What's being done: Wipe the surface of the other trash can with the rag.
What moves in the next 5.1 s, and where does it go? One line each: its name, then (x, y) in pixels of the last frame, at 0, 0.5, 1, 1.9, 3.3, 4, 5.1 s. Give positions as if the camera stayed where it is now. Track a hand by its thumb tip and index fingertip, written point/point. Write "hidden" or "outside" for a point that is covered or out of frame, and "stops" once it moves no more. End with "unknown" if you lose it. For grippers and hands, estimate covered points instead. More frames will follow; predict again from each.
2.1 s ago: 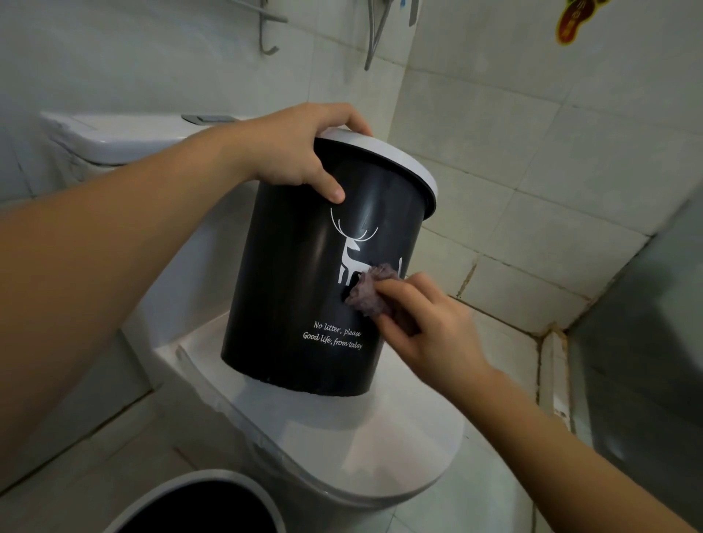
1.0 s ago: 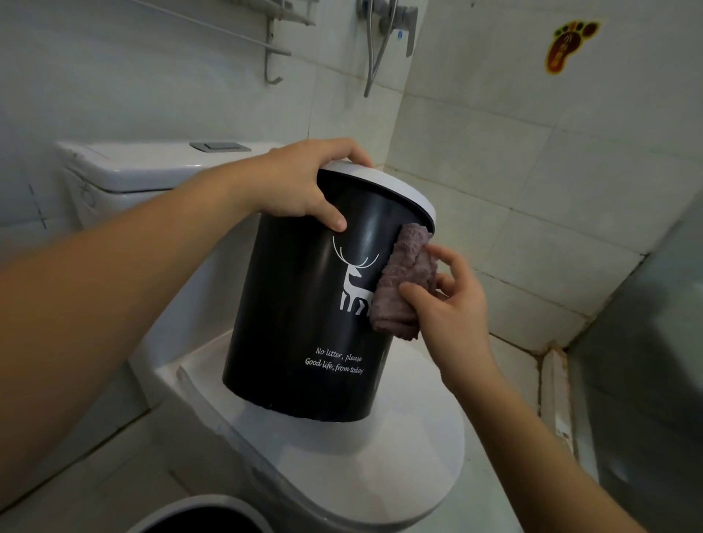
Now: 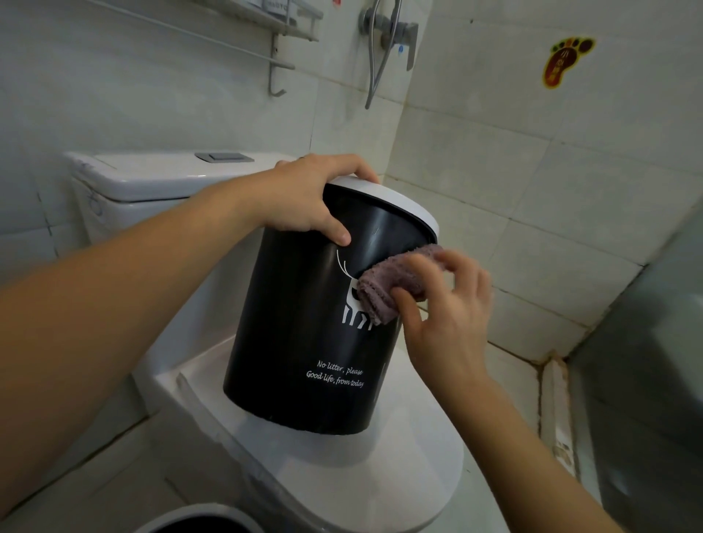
purple rag: (398, 281) (388, 278) (397, 269) (407, 278) (408, 279) (382, 251) (390, 265)
left hand: (354, 246)/(379, 189) (355, 244)/(379, 188) (352, 245)/(377, 188) (366, 245)/(364, 191) (365, 251)/(396, 196) stops
right hand: (400, 284)/(407, 258) (384, 278)/(392, 256) (396, 274)/(404, 264) (406, 281)/(409, 258) (397, 279)/(413, 253) (380, 256)/(385, 230) (381, 273)/(399, 253)

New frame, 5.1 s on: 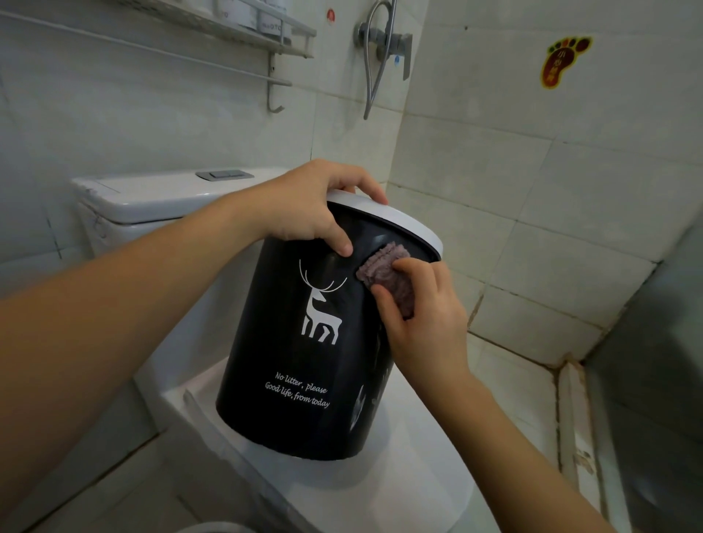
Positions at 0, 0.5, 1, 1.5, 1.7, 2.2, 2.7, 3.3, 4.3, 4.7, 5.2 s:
black trash can with deer print: (321, 327) (320, 324) (320, 323) (318, 320) (320, 316) (321, 316) (312, 314) (329, 314) stops
purple rag: (388, 276) (381, 288) (393, 270) (382, 290) (385, 289) (391, 276) (372, 298) (379, 301) (349, 399) (346, 387) (359, 374)
left hand: (350, 254)/(389, 204) (351, 253)/(382, 201) (351, 254)/(381, 202) (349, 249)/(375, 197) (350, 244)/(377, 196) (356, 250)/(378, 198) (337, 244)/(359, 193) (335, 238)/(354, 193) (356, 250)/(377, 198) (349, 250)/(368, 197) (348, 249)/(369, 198)
right hand: (379, 284)/(396, 263) (383, 296)/(385, 272) (386, 283)/(394, 253) (382, 300)/(384, 275) (386, 298)/(387, 273) (390, 286)/(394, 262) (373, 310)/(371, 285) (379, 312)/(380, 285) (354, 408)/(340, 391) (351, 399)/(338, 377) (363, 388)/(353, 360)

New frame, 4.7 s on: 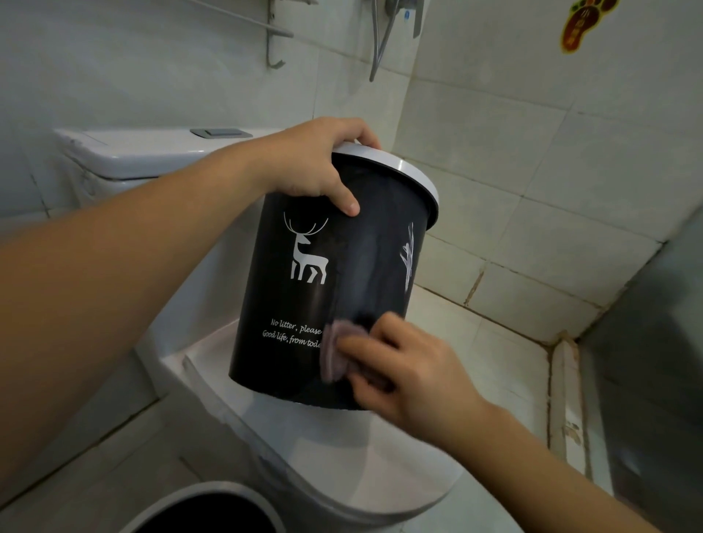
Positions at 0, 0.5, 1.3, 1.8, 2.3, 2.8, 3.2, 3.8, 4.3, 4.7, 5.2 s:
black trash can with deer print: (330, 278) (330, 277) (327, 278) (327, 279) (327, 285) (323, 291) (331, 291) (327, 287) stops
purple rag: (349, 354) (362, 341) (359, 364) (368, 318) (384, 268) (403, 214) (407, 211) (403, 209) (398, 208) (378, 276) (367, 323)
left hand: (354, 213)/(377, 157) (354, 213)/(377, 157) (348, 213)/(373, 158) (348, 213)/(372, 157) (351, 218)/(375, 160) (364, 222)/(378, 160) (361, 219)/(394, 164) (354, 220)/(390, 160) (349, 220)/(382, 161) stops
right hand: (354, 366)/(341, 344) (367, 355)/(357, 327) (367, 367)/(356, 350) (374, 326)/(363, 304) (388, 276)/(381, 249) (403, 222)/(404, 195) (405, 221)/(406, 193) (401, 217)/(407, 189) (399, 217)/(397, 188) (384, 282)/(374, 255) (372, 328)/(362, 301)

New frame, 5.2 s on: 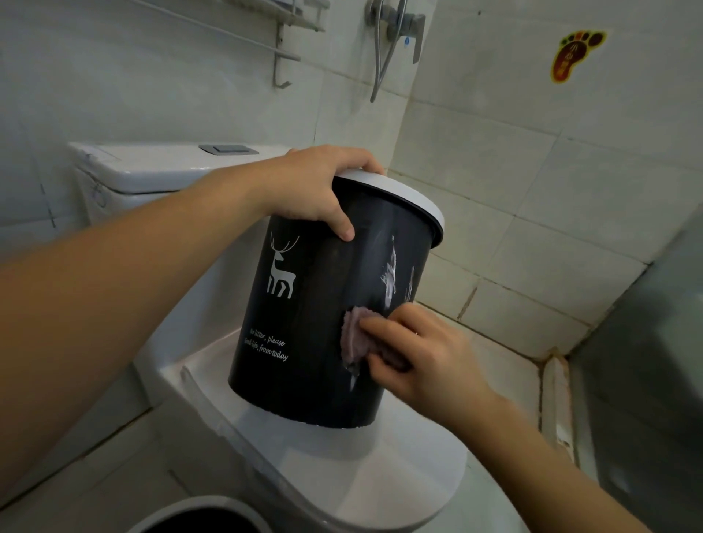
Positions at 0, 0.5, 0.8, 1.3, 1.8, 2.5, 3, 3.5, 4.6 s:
purple rag: (368, 339) (361, 370) (380, 303) (381, 313) (379, 320) (357, 396) (360, 378) (358, 363) (378, 288)
left hand: (350, 237)/(381, 182) (348, 235)/(379, 182) (351, 238)/(381, 182) (347, 236)/(375, 182) (344, 233)/(374, 180) (342, 231)/(371, 180) (354, 235)/(377, 164) (347, 237)/(380, 176) (352, 245)/(382, 182)
right hand: (373, 344)/(364, 317) (366, 377)/(356, 352) (380, 315)/(380, 285) (382, 323)/(382, 294) (381, 331)/(379, 301) (363, 402)/(352, 381) (363, 386)/(355, 359) (362, 370)/(350, 340) (380, 294)/(372, 264)

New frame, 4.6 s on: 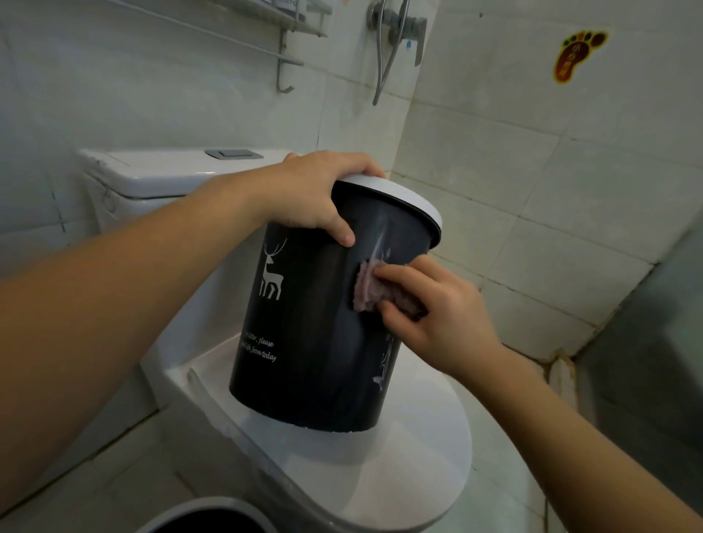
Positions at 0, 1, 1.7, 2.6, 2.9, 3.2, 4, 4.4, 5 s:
purple rag: (382, 289) (393, 288) (397, 270) (413, 241) (379, 316) (386, 324) (382, 342) (380, 344) (362, 368)
left hand: (356, 247)/(385, 185) (353, 247)/(384, 186) (350, 244)/(380, 186) (350, 244)/(380, 183) (345, 245)/(375, 184) (359, 250)/(382, 186) (374, 247)/(391, 183) (360, 244)/(403, 179) (346, 236)/(379, 171)
right hand: (384, 296)/(376, 266) (397, 294)/(386, 266) (398, 279)/(397, 250) (415, 248)/(411, 222) (382, 326)/(374, 297) (389, 334)/(386, 307) (383, 353)/(380, 322) (380, 356)/(377, 322) (369, 376)/(354, 347)

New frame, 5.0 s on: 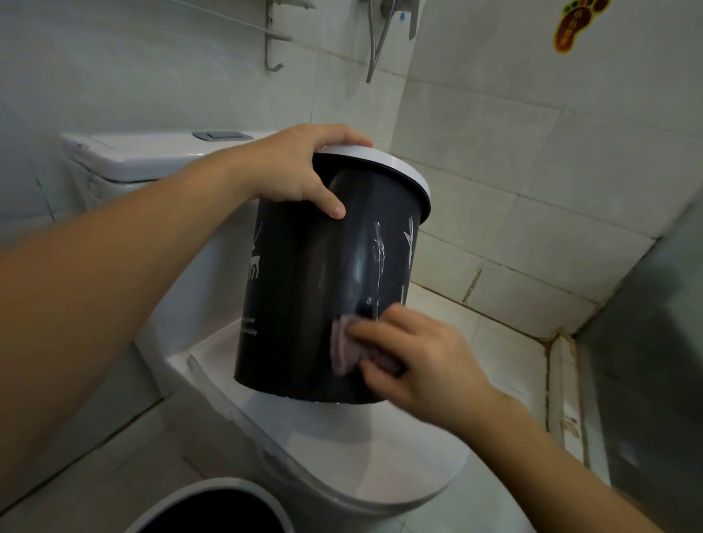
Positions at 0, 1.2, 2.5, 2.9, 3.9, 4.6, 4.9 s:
black trash can with deer print: (327, 275) (332, 285) stops
purple rag: (359, 346) (389, 272) (411, 212) (409, 212) (383, 245) (374, 304) (387, 253)
left hand: (339, 215)/(372, 146) (350, 222)/(379, 157) (368, 224)/(382, 161) (351, 220)/(400, 153) (353, 215)/(387, 154) stops
right hand: (366, 354)/(351, 326) (392, 279)/(385, 251) (410, 220)/(410, 194) (405, 219)/(407, 192) (384, 256)/(375, 225) (378, 308)/(364, 281) (390, 263)/(382, 232)

